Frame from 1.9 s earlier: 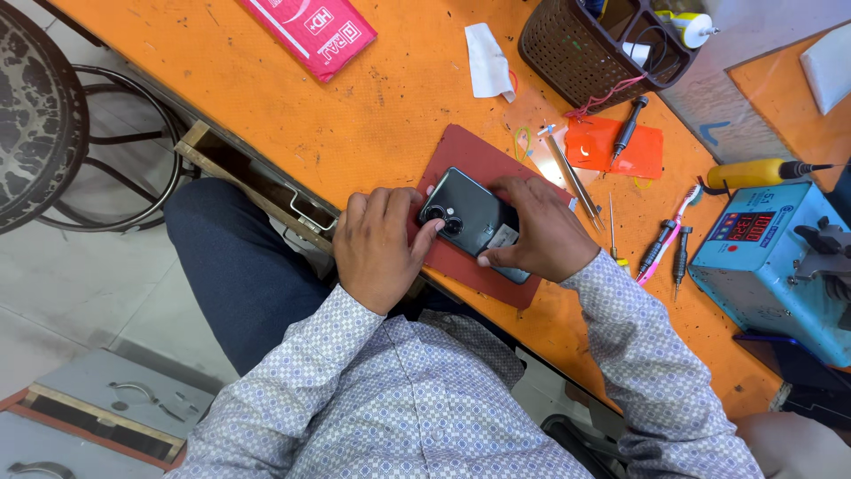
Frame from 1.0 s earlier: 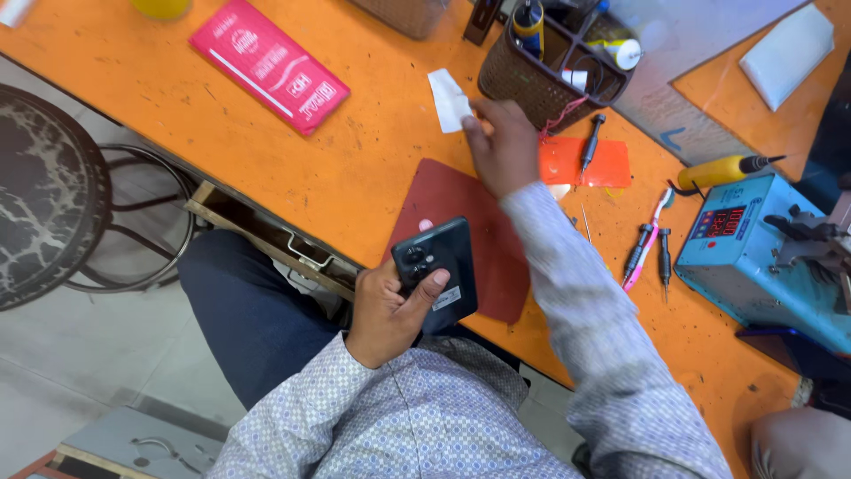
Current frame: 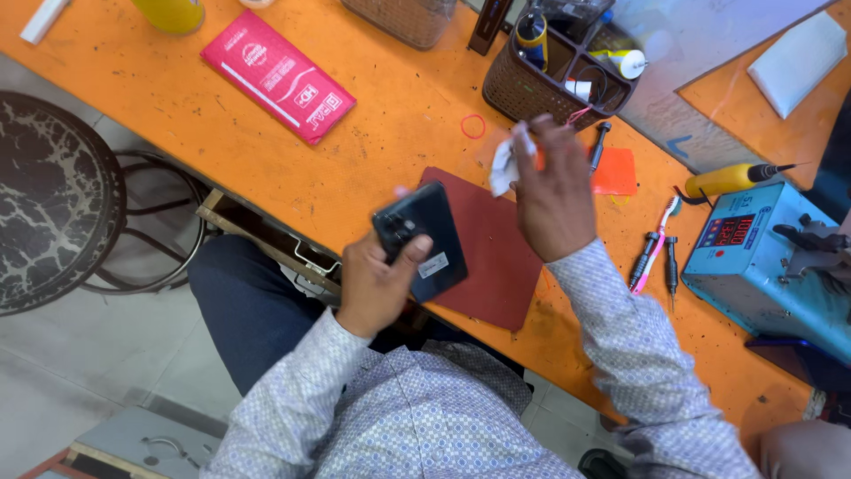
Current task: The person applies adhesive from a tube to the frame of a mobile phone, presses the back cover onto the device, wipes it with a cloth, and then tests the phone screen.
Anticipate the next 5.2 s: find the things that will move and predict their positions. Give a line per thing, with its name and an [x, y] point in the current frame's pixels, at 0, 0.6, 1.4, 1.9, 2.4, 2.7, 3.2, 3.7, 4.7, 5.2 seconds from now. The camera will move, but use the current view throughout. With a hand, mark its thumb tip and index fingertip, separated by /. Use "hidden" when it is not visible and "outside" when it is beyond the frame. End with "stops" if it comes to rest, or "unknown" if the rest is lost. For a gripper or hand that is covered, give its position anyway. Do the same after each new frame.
dark smartphone body: [420, 241] [424, 234] [448, 253] [460, 250] [470, 236] [470, 225] [465, 223] [457, 232] stops
phone screen panel: hidden [424, 231] [448, 253] [460, 250] [473, 234] [474, 222] [470, 221] [457, 232] stops
left hand: [428, 237]/[425, 219] [431, 251]/[418, 215] [438, 248]/[448, 219] [450, 239]/[467, 206] [447, 235]/[459, 200] [473, 261]/[471, 205] [472, 258]/[461, 218] [446, 272]/[430, 222] [438, 279]/[420, 215] [453, 274]/[435, 208]
right hand: [517, 187]/[518, 146] [461, 286]/[461, 258] [545, 246]/[550, 222] [748, 270]/[753, 276] [588, 268]/[595, 260] [523, 251]/[526, 244] [521, 234]/[523, 228] [502, 215]/[503, 215] [502, 221]/[504, 227] [506, 220]/[505, 223]

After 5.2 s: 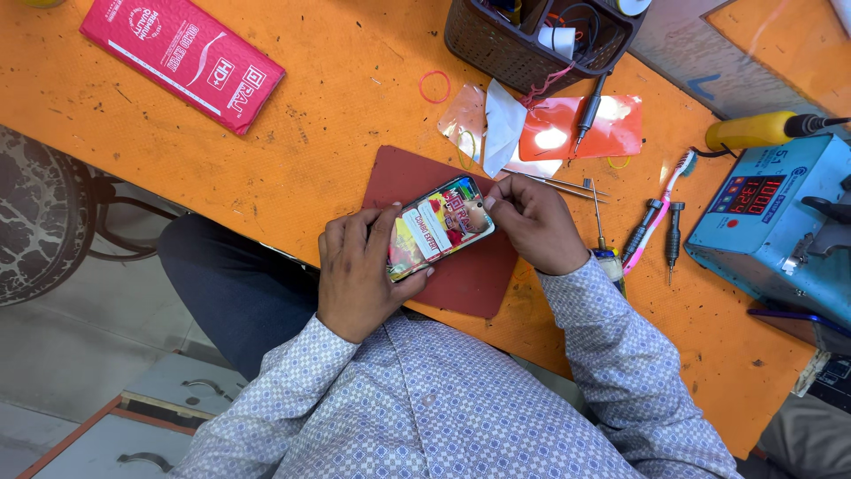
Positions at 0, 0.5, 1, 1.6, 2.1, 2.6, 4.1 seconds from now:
left hand: [423, 277]/[394, 206] [430, 273]/[400, 205] [426, 270]/[396, 204] [423, 269]/[392, 203] [413, 275]/[385, 204] [394, 289]/[363, 215] [431, 268]/[405, 199]
right hand: [489, 201]/[489, 203] [547, 215]/[555, 203] [450, 288]/[430, 258] [444, 288]/[417, 254] [437, 291]/[410, 252] [450, 281]/[432, 240] [476, 252]/[450, 181]

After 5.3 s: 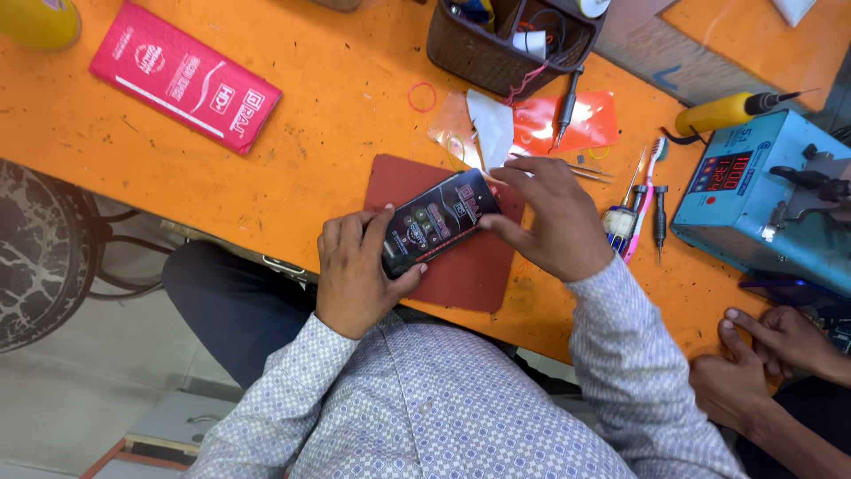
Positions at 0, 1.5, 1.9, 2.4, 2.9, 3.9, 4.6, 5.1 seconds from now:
dark smartphone body: [435, 222] [445, 206] stops
phone screen panel: [435, 222] [447, 200] stops
small white cloth: [489, 126] [499, 116] [479, 188] [439, 267] [372, 311] [320, 226] stops
yellow and blue adhesive tube: hidden [575, 279] [500, 258] [501, 290] [476, 245] [442, 215] [442, 218] [446, 222]
left hand: [417, 271]/[389, 206] [479, 119]/[475, 110] [455, 202]/[466, 192] [429, 254]/[433, 250] [352, 300]/[368, 291] [314, 223]/[306, 224] stops
right hand: [487, 225]/[495, 171] [582, 275]/[568, 247] [506, 269]/[493, 227] [521, 303]/[525, 265] [486, 250]/[510, 226] [459, 215]/[484, 196] [461, 218]/[483, 201] [464, 220]/[488, 202]

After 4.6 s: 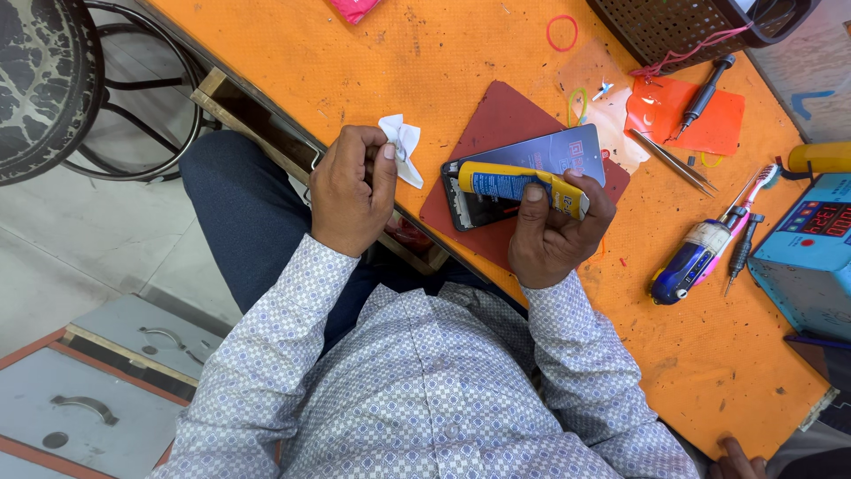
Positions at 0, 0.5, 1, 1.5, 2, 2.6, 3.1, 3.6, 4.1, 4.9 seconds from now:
phone screen panel: [527, 164] [527, 164] [527, 164] [527, 164] [527, 164] [527, 164] [527, 164] [527, 164] [527, 164] [562, 172]
small white cloth: [402, 146] [401, 147] [403, 147] [403, 146] [405, 146] [404, 146] [417, 127] [429, 110] [426, 110] [412, 131]
yellow and blue adhesive tube: [519, 185] [520, 191] [524, 198] [525, 206] [524, 215] [528, 227] [562, 223] [526, 210] [522, 210] [542, 255]
left hand: [391, 146]/[382, 146] [393, 147]/[381, 143] [393, 145]/[381, 143] [391, 144]/[380, 139] [391, 143]/[381, 140] [390, 140]/[380, 136] [407, 130]/[400, 101] [429, 120]/[427, 108] [425, 119]/[424, 111] [519, 214]/[560, 140]
right hand: [536, 191]/[572, 178] [537, 195]/[575, 181] [541, 202]/[578, 189] [543, 211]/[581, 196] [545, 220]/[580, 207] [547, 231]/[582, 216] [578, 223]/[639, 209] [543, 212]/[594, 187] [539, 212]/[584, 186] [560, 264]/[606, 256]

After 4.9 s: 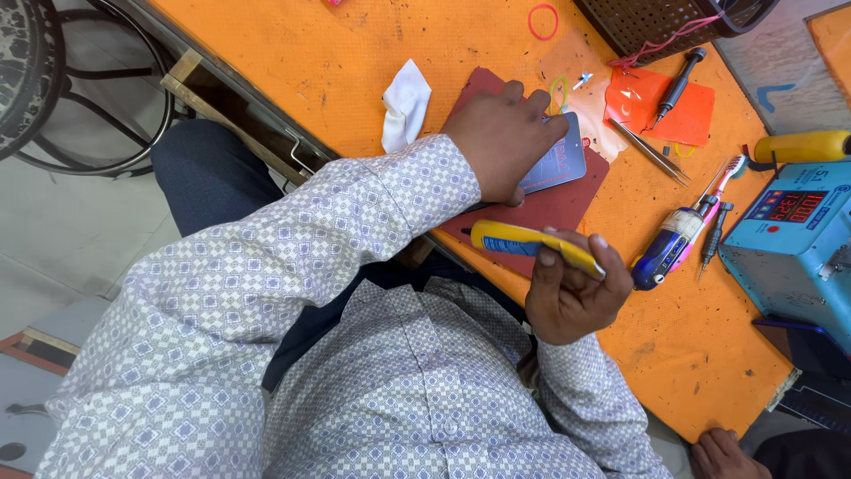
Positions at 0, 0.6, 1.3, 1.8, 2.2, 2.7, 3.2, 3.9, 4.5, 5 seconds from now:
dark smartphone body: [529, 166] [528, 164] [543, 180] [547, 177] [542, 179] stops
yellow and blue adhesive tube: [532, 243] [523, 244] [521, 243] [528, 242] [531, 240] [537, 238] [546, 240] [557, 238] [573, 235] [574, 234]
left hand: [508, 202]/[550, 127] [510, 203]/[553, 127] [519, 196]/[549, 120] [521, 200]/[550, 118] [518, 199]/[542, 121] [512, 199]/[540, 123] [514, 192]/[529, 123] [504, 183]/[526, 120] [511, 186]/[520, 128] [504, 193]/[520, 129]
right hand: [549, 253]/[596, 243] [537, 253]/[579, 251] [535, 252]/[577, 253] [541, 251]/[582, 251] [543, 251]/[584, 253] [552, 250]/[591, 254] [560, 254]/[600, 258] [570, 252]/[610, 258] [584, 249]/[623, 257] [587, 251]/[625, 256]

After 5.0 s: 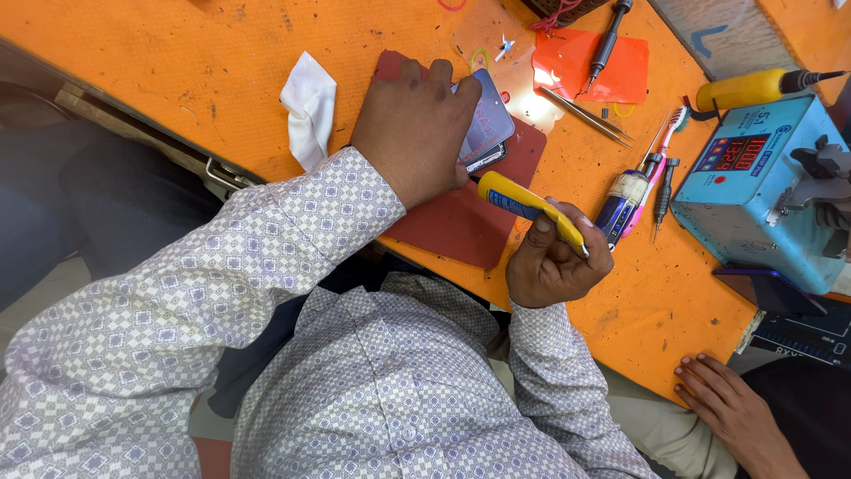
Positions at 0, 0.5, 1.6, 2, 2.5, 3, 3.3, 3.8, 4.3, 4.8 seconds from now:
phone screen panel: [485, 122] [487, 122] [483, 114] [483, 111] [480, 111] [482, 111] [484, 115] [492, 152] [480, 171] [447, 164]
yellow and blue adhesive tube: [529, 205] [540, 200] [551, 196] [560, 193] [566, 187] [564, 180] [563, 180] [629, 180] [621, 127] [569, 117]
left hand: [451, 171]/[455, 97] [454, 173]/[455, 98] [448, 171]/[448, 109] [452, 176]/[446, 110] [455, 175]/[441, 114] [455, 181]/[440, 117] [456, 180]/[445, 116] [457, 199]/[488, 134] [456, 221]/[492, 156] [340, 139]/[312, 103]
right hand: [544, 221]/[583, 223] [553, 216]/[594, 220] [566, 213]/[606, 214] [575, 209]/[615, 209] [579, 204]/[619, 204] [577, 198]/[617, 198] [573, 196]/[615, 195] [648, 186]/[675, 178] [638, 135]/[715, 122] [581, 127]/[638, 103]

